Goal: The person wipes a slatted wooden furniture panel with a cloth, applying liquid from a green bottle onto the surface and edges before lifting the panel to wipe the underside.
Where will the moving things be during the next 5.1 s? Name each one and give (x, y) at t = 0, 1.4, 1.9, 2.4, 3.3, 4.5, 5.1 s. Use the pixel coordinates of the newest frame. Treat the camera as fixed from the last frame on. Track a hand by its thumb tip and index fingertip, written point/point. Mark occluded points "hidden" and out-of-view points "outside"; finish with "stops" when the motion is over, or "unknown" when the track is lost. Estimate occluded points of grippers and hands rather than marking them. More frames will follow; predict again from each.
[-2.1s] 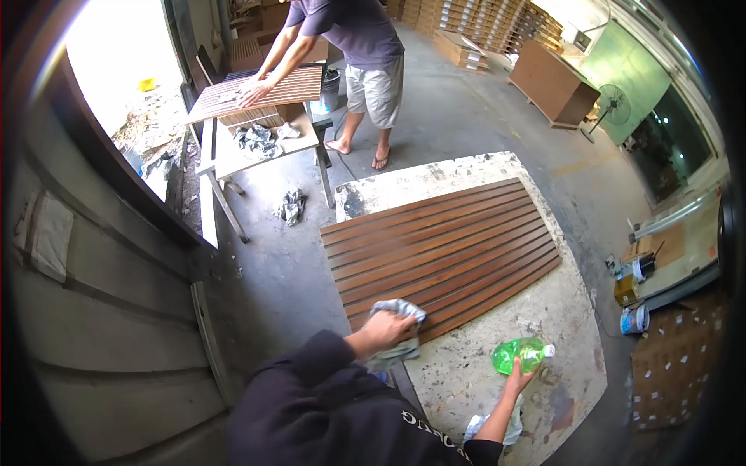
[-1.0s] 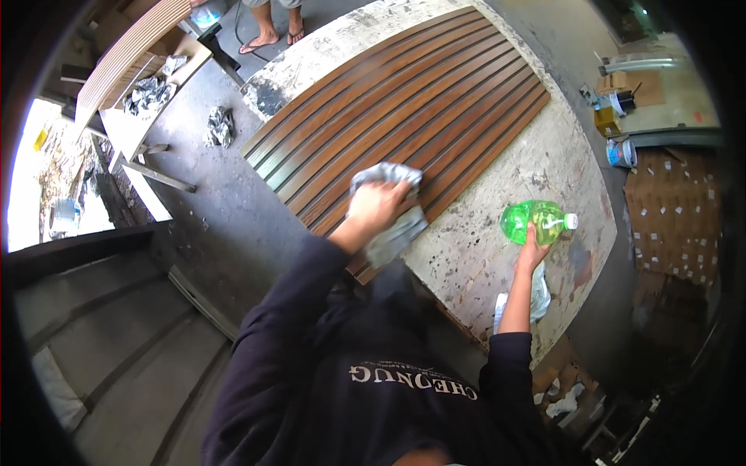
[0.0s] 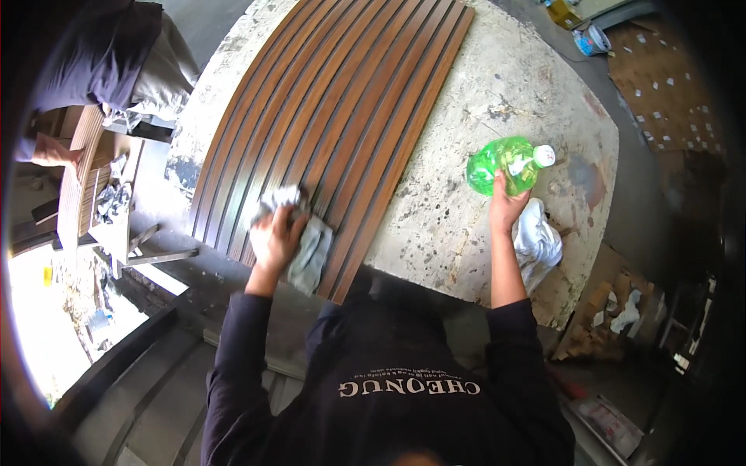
grey wiping cloth: (295, 236) (269, 355) (300, 269) (301, 263) (340, 263) (354, 225) (350, 242)
green plastic bottle: (507, 165) (488, 189) (372, 290) (363, 290) (478, 177) stops
left hand: (304, 215)/(293, 209) (241, 338)/(244, 335) (303, 266)/(281, 241) (317, 257)/(290, 243) (366, 261)/(351, 251) (378, 215)/(362, 212) (371, 230)/(356, 227)
right hand: (497, 171)/(515, 164) (490, 183)/(505, 168) (402, 272)/(400, 234) (390, 271)/(391, 244) (471, 173)/(486, 160) (447, 185)/(463, 170) (452, 182)/(472, 164)

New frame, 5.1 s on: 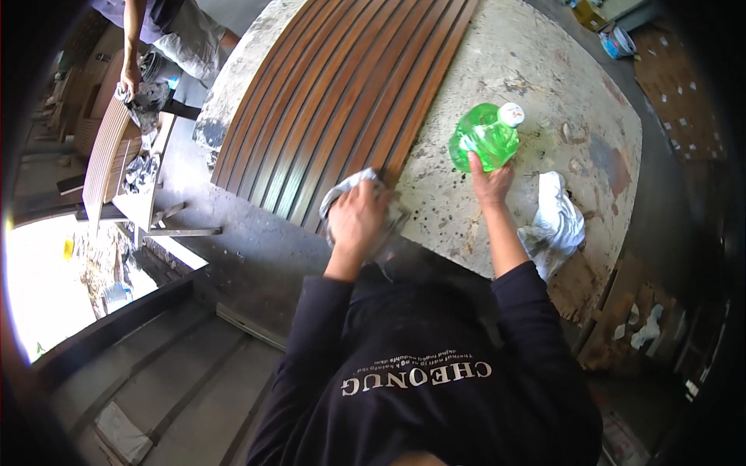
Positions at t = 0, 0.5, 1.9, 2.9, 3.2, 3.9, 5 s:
grey wiping cloth: (364, 207) (366, 183) (381, 94) (347, 74) (299, 183) (322, 131) outside
left hand: (385, 196)/(370, 193) (396, 172)/(380, 168) (393, 74)/(377, 67) (362, 52)/(344, 46) (305, 159)/(291, 152) (336, 110)/(322, 104) outside
right hand: (467, 154)/(488, 138) (411, 181)/(420, 167) (406, 146)/(421, 114) (397, 137)/(419, 106) (393, 147)/(404, 114) (384, 178)/(399, 140) (356, 150)/(371, 154)

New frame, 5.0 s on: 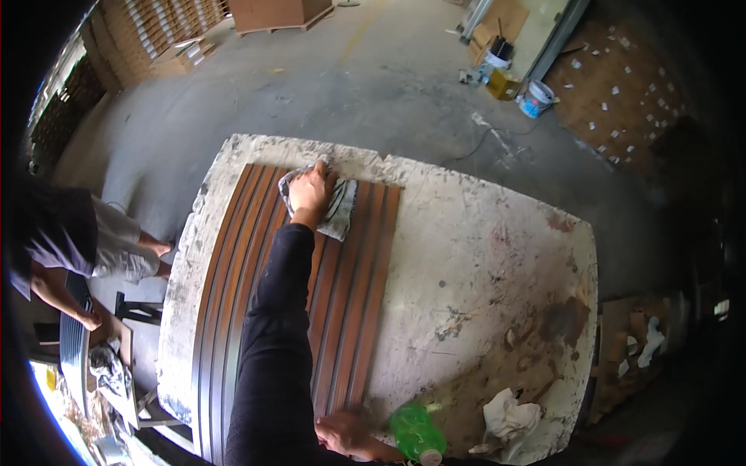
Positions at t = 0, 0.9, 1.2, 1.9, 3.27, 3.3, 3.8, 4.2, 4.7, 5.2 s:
grey wiping cloth: (323, 200) (335, 239) (335, 202) (343, 213) (273, 441) (269, 429) (267, 461) (297, 430) (260, 449) (183, 440)
green plastic bottle: (417, 433) (417, 433) (417, 433) (417, 433) (417, 433) (417, 433) (417, 433) (418, 434) (432, 416) (390, 452)
left hand: (335, 174)/(320, 173) (352, 215)/(345, 204) (346, 174)/(336, 169) (357, 186)/(344, 184) (282, 434)/(273, 427) (275, 418)/(265, 412) (266, 449)/(256, 443) (298, 418)/(291, 416) (252, 437)/(246, 438) (156, 436)/(157, 426)
right hand: (311, 431)/(326, 435) (313, 435)/(324, 437) (312, 433)/(323, 435) (308, 434)/(320, 436) outside outside (479, 459)/(472, 443) (428, 417)/(468, 383) (433, 404)/(455, 386) (404, 438)/(419, 417)

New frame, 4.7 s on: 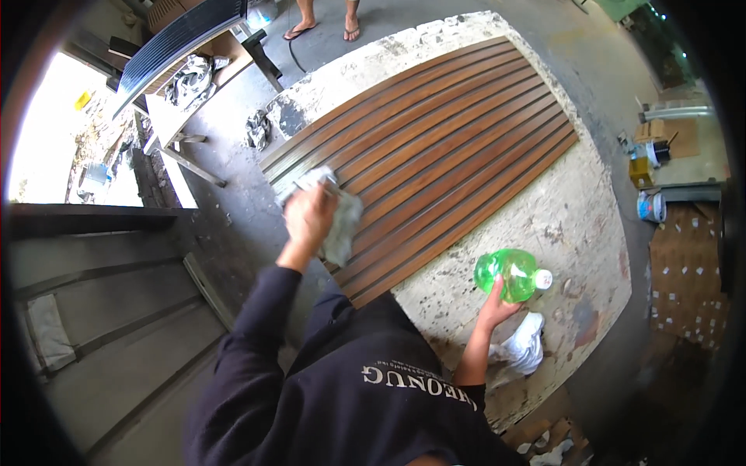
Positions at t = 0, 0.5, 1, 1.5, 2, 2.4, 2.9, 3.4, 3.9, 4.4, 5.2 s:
grey wiping cloth: (325, 212) (247, 154) (284, 172) (287, 158) (303, 136) (308, 190) (362, 162) (320, 199) (228, 227) (251, 229) (234, 222)
green plastic bottle: (509, 276) (483, 272) (325, 215) (320, 216) (355, 187) (483, 180) (485, 178) (485, 181) (484, 182) (484, 178) (489, 183)
left hand: (332, 195)/(324, 191) (221, 131)/(229, 127) (302, 171)/(289, 148) (298, 172)/(289, 144) (312, 150)/(305, 121) (316, 212)/(327, 185) (377, 159)/(377, 146) (327, 197)/(335, 178) (252, 228)/(251, 219) (266, 236)/(260, 228) (246, 227)/(249, 212)
right hand: (499, 278)/(522, 276) (477, 281)/(502, 270) (338, 237)/(364, 212) (330, 231)/(357, 214) (364, 206)/(391, 187) (486, 185)/(511, 189) (457, 187)/(486, 194) (456, 187)/(485, 196) (458, 185)/(488, 194) (454, 186)/(483, 194) (458, 188)/(487, 199)

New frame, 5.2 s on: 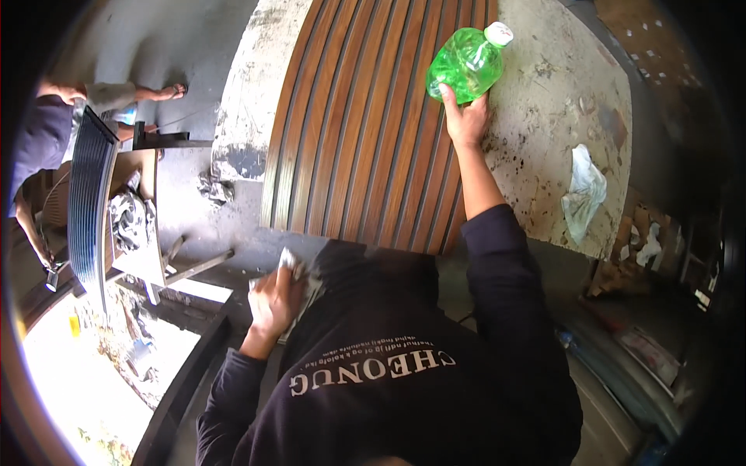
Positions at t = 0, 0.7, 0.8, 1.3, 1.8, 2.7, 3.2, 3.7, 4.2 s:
grey wiping cloth: (288, 288) (326, 232) (325, 250) (343, 254) (367, 258) (325, 237) (300, 215) (293, 213) (266, 215)
green plastic bottle: (467, 65) (462, 64) (464, 66) (454, 60) stops
left hand: (300, 281)/(290, 268) (334, 227)/(325, 220) (334, 242)/(326, 236) (347, 239)/(338, 242) (371, 239)/(361, 243) (308, 215)/(300, 224) (283, 194)/(278, 201) (277, 194)/(270, 199) (245, 200)/(242, 208)

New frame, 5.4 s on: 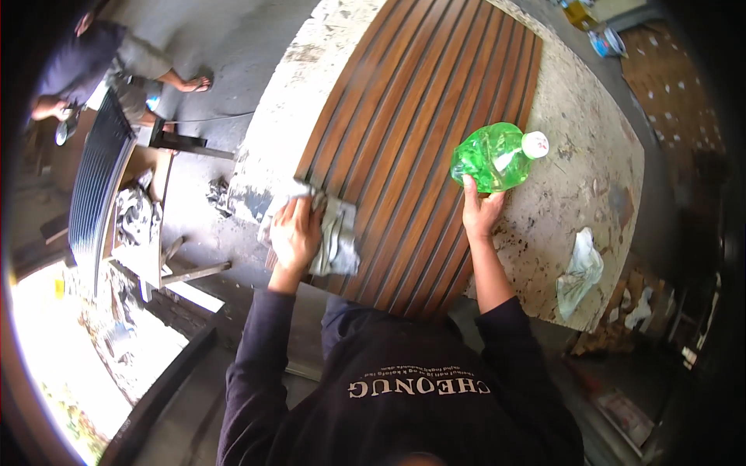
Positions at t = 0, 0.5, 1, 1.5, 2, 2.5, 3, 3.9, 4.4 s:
grey wiping cloth: (317, 230) (335, 180) (346, 118) (289, 247) (337, 109) (297, 208) (281, 245) (332, 109) (288, 265)
green plastic bottle: (495, 157) (495, 162) (486, 170) (485, 162) (486, 154) (488, 157) (489, 156) (492, 159) (493, 151)
left hand: (320, 209)/(313, 200) (336, 163)/(334, 144) (347, 97)/(344, 79) (290, 242)/(296, 228) (346, 102)/(347, 87) (307, 210)/(314, 192) (291, 251)/(298, 236) (336, 98)/(339, 83) (267, 243)/(259, 237)
right hand: (463, 177)/(497, 164) (464, 181)/(493, 166) (456, 185)/(482, 172) (458, 183)/(485, 168) (459, 174)/(483, 161) (458, 176)/(489, 163) (458, 176)/(491, 164) (462, 175)/(486, 166) (463, 172)/(491, 160)

